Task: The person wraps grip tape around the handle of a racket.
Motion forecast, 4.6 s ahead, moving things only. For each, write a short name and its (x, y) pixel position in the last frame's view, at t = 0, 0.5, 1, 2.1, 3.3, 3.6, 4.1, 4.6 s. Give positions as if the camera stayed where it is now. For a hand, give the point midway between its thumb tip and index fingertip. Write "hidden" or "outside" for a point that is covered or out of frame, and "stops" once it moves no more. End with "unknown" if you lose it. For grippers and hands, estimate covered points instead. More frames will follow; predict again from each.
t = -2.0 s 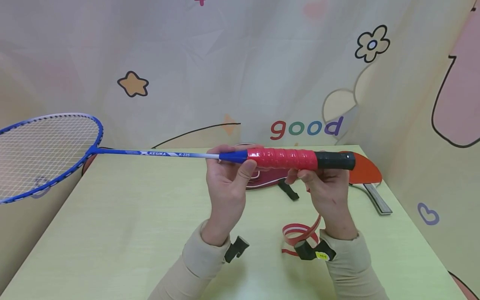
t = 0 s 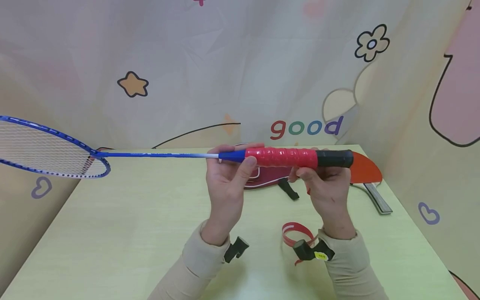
left hand: (246, 153) (242, 152) (241, 153) (245, 153) (237, 153) stops

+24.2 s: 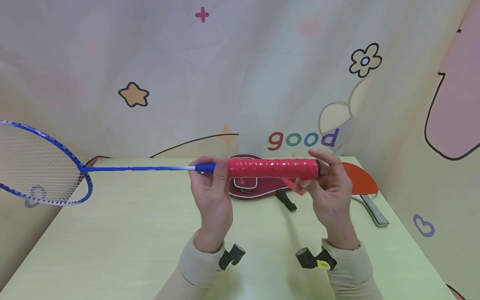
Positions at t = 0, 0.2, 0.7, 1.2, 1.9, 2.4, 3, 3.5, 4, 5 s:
blue badminton racket: (152, 168) (151, 167) (153, 168) (152, 168) (155, 169) (158, 168) (155, 168) (160, 169) (160, 169) (165, 167)
red grip tape: (270, 168) (270, 168) (272, 166) (271, 168) (275, 166) (278, 168) (276, 168) (280, 166) stops
left hand: (222, 160) (222, 159) (225, 159) (222, 160) (227, 160) (229, 161) (227, 161) (234, 161) stops

